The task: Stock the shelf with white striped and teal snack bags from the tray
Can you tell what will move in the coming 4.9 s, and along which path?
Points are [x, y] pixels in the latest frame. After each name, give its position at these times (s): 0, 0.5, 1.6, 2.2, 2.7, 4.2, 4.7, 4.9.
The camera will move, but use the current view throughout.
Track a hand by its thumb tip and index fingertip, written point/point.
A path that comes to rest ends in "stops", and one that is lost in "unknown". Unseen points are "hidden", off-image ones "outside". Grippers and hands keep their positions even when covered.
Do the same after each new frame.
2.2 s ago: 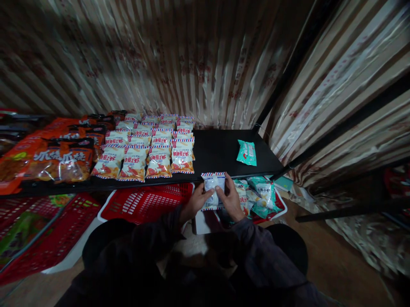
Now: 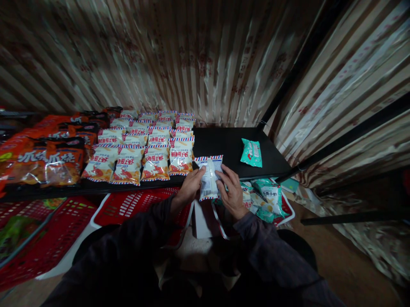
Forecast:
white striped snack bag: [209, 177] [212, 176] [221, 169] [220, 171] [218, 170] [212, 185] [206, 173] [205, 172]
left hand: [207, 166]/[211, 172] [209, 167]/[212, 170] [215, 178]/[214, 163] [215, 177]/[211, 165] [215, 176]/[209, 166] [210, 169]/[208, 173] [198, 157]/[197, 163] [198, 157]/[195, 164]
right hand: [218, 182]/[214, 172] [223, 182]/[217, 169] [218, 185]/[219, 169] [227, 179]/[223, 170] [220, 177]/[220, 168] [222, 168]/[222, 169] [210, 189]/[209, 174] [207, 193]/[207, 179]

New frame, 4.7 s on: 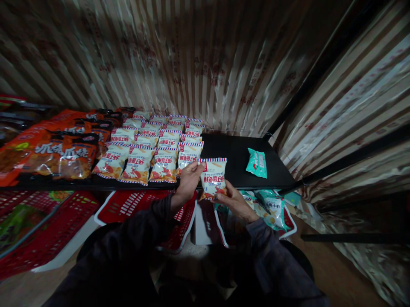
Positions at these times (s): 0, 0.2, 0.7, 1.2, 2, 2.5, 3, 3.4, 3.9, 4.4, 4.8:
white striped snack bag: [213, 179] [213, 178] [213, 180] [212, 184] [219, 149] [216, 139] [211, 131] stops
left hand: [208, 163]/[206, 168] [208, 162]/[204, 169] [208, 163]/[204, 169] [208, 166]/[207, 170] [217, 158]/[213, 146] [214, 145]/[209, 136] [210, 138]/[207, 133] stops
right hand: [217, 195]/[215, 180] [214, 199]/[213, 185] [213, 200]/[212, 188] [220, 186]/[218, 173] [226, 147]/[228, 144] [219, 140]/[223, 137] unknown

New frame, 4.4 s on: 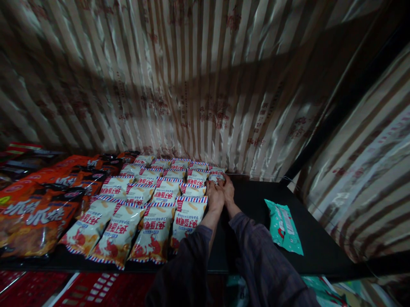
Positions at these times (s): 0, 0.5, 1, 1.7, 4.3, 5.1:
left hand: [216, 186]/[214, 179] [216, 186]/[214, 179] [221, 193]/[218, 185] [201, 187]/[204, 177] [192, 190]/[191, 185] [193, 200]/[191, 193]
right hand: [219, 180]/[222, 174] [219, 180]/[221, 174] [220, 179]/[222, 172] [208, 182]/[208, 178] [207, 188]/[202, 185] [204, 192]/[206, 186]

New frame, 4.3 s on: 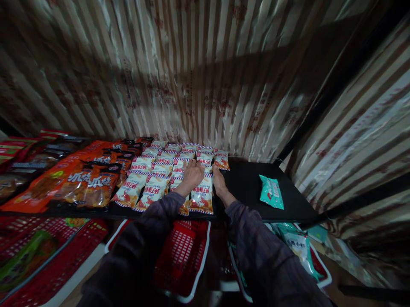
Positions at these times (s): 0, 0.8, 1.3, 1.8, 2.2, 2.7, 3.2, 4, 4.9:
left hand: [202, 167]/[200, 164] [204, 173]/[201, 169] [197, 185]/[196, 178] [199, 184]/[196, 175] [198, 184]/[196, 175] [198, 183]/[196, 174] [198, 184]/[196, 173] [195, 175]/[192, 167] [207, 189]/[205, 177]

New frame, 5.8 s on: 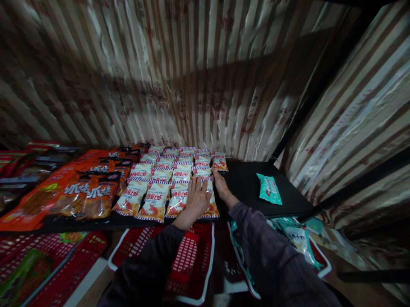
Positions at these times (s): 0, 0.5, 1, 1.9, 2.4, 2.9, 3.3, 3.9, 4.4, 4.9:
white striped snack bag: hidden hidden hidden [267, 250] [262, 244] [259, 234] [240, 205] [238, 205] [237, 214] [241, 218]
left hand: [209, 191]/[205, 180] [209, 191]/[205, 180] [211, 191]/[208, 179] [268, 267]/[260, 245] [270, 259]/[252, 235] [255, 244]/[242, 216] [239, 212]/[227, 193] [240, 199]/[235, 193] [235, 200]/[231, 202] [234, 201]/[232, 206]

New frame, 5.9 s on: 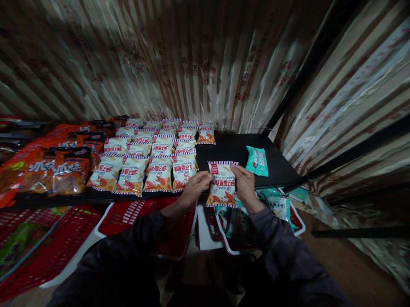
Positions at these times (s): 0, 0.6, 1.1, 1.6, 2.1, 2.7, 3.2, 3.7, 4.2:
white striped snack bag: [222, 183] [223, 184] [212, 171] [209, 167] [211, 167] [217, 160] [212, 165] [208, 172] [214, 178]
left hand: [214, 175]/[214, 176] [222, 188]/[218, 182] [211, 173]/[208, 170] [208, 168]/[202, 164] [207, 170]/[195, 157] [212, 176]/[207, 160] [219, 176]/[215, 159] [216, 177]/[217, 169] [220, 183]/[217, 173]
right hand: [230, 165]/[229, 169] [231, 165]/[230, 171] [228, 167]/[220, 170] [220, 178]/[216, 169] [222, 175]/[219, 169] [228, 171]/[229, 160] [215, 185]/[217, 165] [229, 172]/[230, 161] [226, 167]/[223, 165]

